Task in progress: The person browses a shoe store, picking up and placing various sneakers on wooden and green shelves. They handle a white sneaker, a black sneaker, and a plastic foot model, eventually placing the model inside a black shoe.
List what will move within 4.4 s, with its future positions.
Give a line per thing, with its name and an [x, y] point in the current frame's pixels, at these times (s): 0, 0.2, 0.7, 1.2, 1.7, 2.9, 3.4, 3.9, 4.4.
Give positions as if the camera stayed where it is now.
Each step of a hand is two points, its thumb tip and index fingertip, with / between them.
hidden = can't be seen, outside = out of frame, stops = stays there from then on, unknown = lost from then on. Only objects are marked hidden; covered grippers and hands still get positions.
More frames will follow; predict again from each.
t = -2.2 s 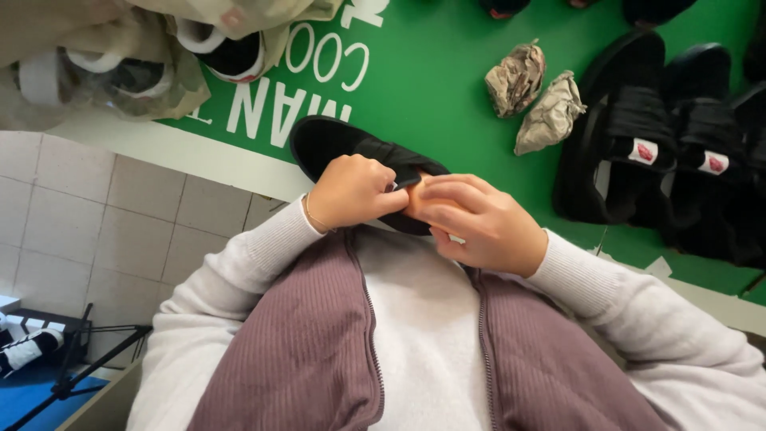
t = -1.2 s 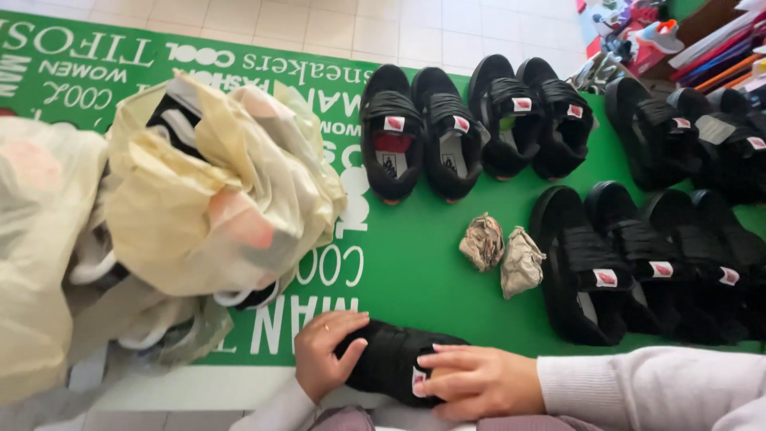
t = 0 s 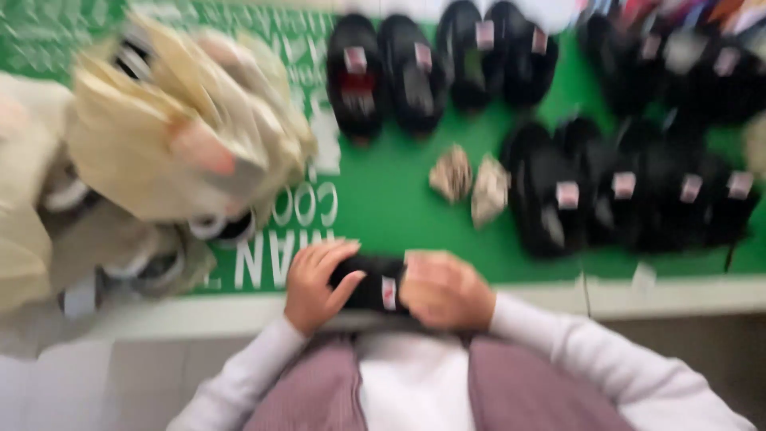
black sneaker: [373, 283] [368, 285] [381, 288] [380, 283] [393, 278] [396, 268] [429, 276] [477, 377] [464, 391]
beige plastic foot model: hidden [453, 301] [467, 305] [469, 295] [478, 291] hidden [460, 288] [506, 338] [488, 345]
left hand: [364, 280]/[357, 255] [444, 330]/[451, 289] [466, 307]/[471, 296] [471, 307]/[467, 291] [486, 279]/[475, 272] [486, 286]/[469, 253] [459, 307]/[457, 268] [500, 368]/[486, 317] [491, 368]/[471, 329]
right hand: [416, 314]/[413, 284] [422, 321]/[443, 273] [452, 322]/[447, 278] [460, 313]/[466, 287] [458, 313]/[464, 321] [454, 325]/[445, 331] [465, 294]/[478, 309] [550, 319]/[573, 342] [522, 333]/[505, 313]

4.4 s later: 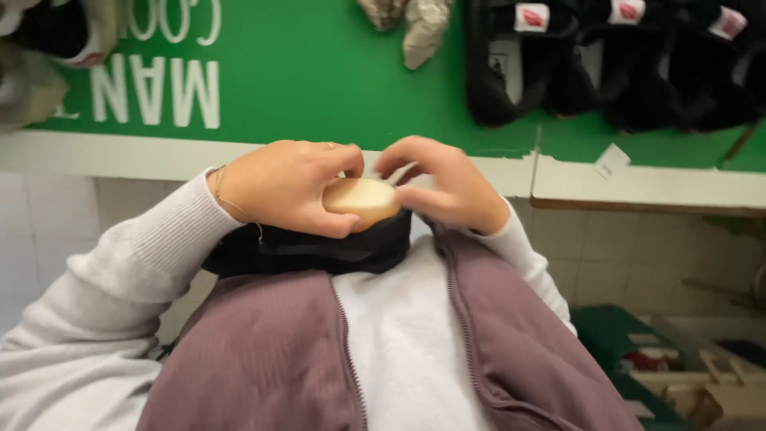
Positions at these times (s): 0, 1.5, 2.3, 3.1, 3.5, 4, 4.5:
black sneaker: [314, 245] [325, 227] [312, 133] [265, 134] [275, 94] [281, 111] [281, 111]
beige plastic foot model: [360, 201] [371, 186] [350, 203] [346, 191] [351, 132] [355, 127] [355, 127]
crumpled paper wads: [409, 22] [409, 22] [409, 22] [409, 22] [409, 22] [409, 22] outside
left hand: [354, 225]/[347, 181] [364, 176]/[357, 157] [304, 194]/[276, 196] [305, 200]/[287, 203] [309, 134]/[296, 141] [227, 149]/[226, 164] [205, 175]/[204, 182]
right hand: [392, 188]/[388, 165] [397, 241]/[395, 168] [375, 198]/[367, 193] [350, 215]/[329, 207] [360, 167]/[328, 134] [361, 55]/outside [367, 16]/outside

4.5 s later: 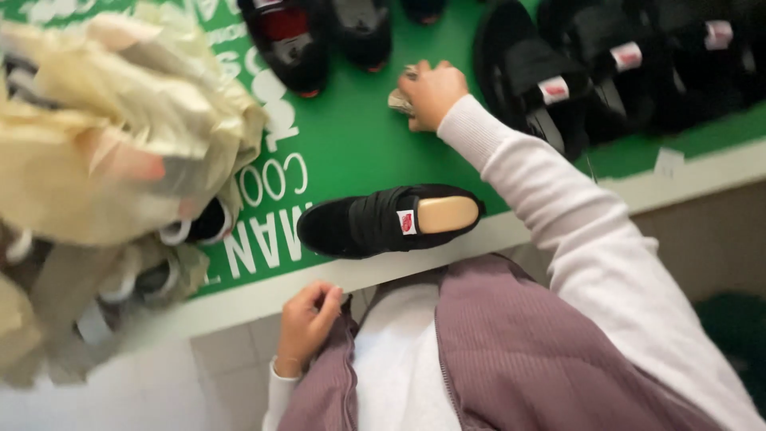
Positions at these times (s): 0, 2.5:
left hand: [337, 292]/[336, 297] [570, 211]/[570, 188]

